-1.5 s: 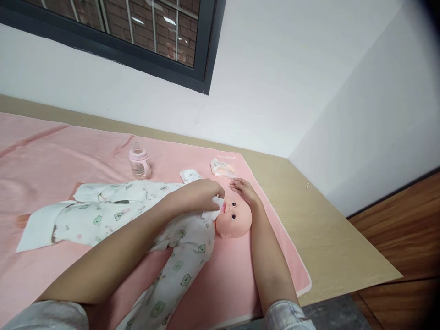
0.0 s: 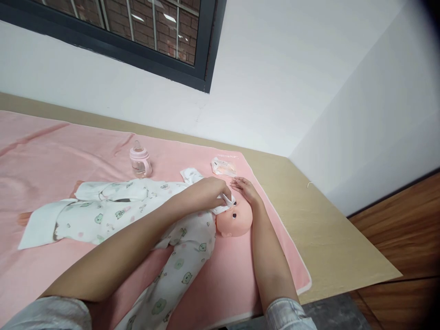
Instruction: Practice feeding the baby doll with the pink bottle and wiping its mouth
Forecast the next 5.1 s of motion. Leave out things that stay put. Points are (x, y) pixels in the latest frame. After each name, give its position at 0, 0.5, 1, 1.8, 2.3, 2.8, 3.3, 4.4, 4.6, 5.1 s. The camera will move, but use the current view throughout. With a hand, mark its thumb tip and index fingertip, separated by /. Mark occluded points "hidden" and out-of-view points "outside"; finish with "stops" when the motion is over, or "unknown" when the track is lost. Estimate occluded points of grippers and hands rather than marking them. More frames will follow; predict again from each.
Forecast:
white wipe: (225, 203) (224, 199) (222, 208) (219, 208) (221, 200) (226, 194) (227, 199) (223, 187) (201, 170) (202, 175)
left hand: (222, 202)/(228, 205) (219, 196)/(226, 196) (218, 204)/(218, 209) (212, 204)/(212, 209) (211, 200)/(214, 204) (216, 195)/(223, 199) (218, 197)/(225, 204) (214, 186)/(222, 192) (197, 166)/(204, 170) (197, 169)/(203, 171)
right hand: (236, 180)/(235, 179) (236, 180)/(236, 179) (236, 180)/(236, 179) (235, 180)/(235, 179) (236, 180)/(236, 179) (236, 181)/(235, 179) (236, 181)/(235, 179) (235, 181)/(235, 179) (242, 170)/(239, 169) (207, 185)/(200, 183)

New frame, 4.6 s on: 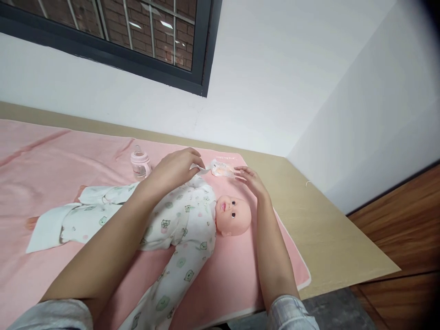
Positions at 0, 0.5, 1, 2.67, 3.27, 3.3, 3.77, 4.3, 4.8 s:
white wipe: (201, 171) (201, 177) (231, 176) (224, 166) (224, 166) (224, 166) (224, 166) (224, 166) hidden
pink baby bottle: (140, 163) (140, 163) (140, 163) hidden (142, 167) (142, 167) (149, 158) (200, 168) (208, 176)
clear bottle cap: hidden hidden hidden (246, 186) (246, 186) (246, 186) (245, 177) (241, 153) (222, 159)
left hand: (197, 168)/(204, 171) (196, 171)/(202, 172) (153, 141)/(152, 133) unknown
right hand: (240, 171)/(237, 170) (206, 186)/(200, 184) (234, 172)/(233, 173) (244, 188)/(253, 179) stops

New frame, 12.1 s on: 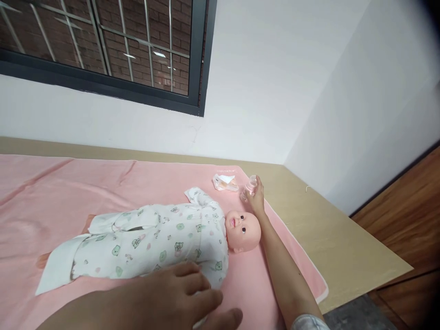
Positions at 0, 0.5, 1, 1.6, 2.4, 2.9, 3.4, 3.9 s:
pink baby bottle: (248, 191) (250, 191) (243, 175) (217, 190) (144, 185) (142, 191) (141, 189) (141, 186)
clear bottle cap: (254, 182) (256, 183) (260, 164) (237, 174) (249, 199) stops
left hand: (202, 327)/(233, 314) (187, 322)/(232, 268) (224, 191)/(228, 171) (217, 198)/(227, 175) (144, 192)/(143, 178) (143, 198)/(139, 183) (145, 196)/(132, 181) (200, 181)/(197, 162)
right hand: (247, 190)/(256, 177) (251, 187)/(259, 178) (250, 173)/(266, 158) (228, 186)/(247, 163) (246, 202)/(251, 193) (246, 202)/(252, 191) (245, 200)/(254, 189) (246, 194)/(252, 189)

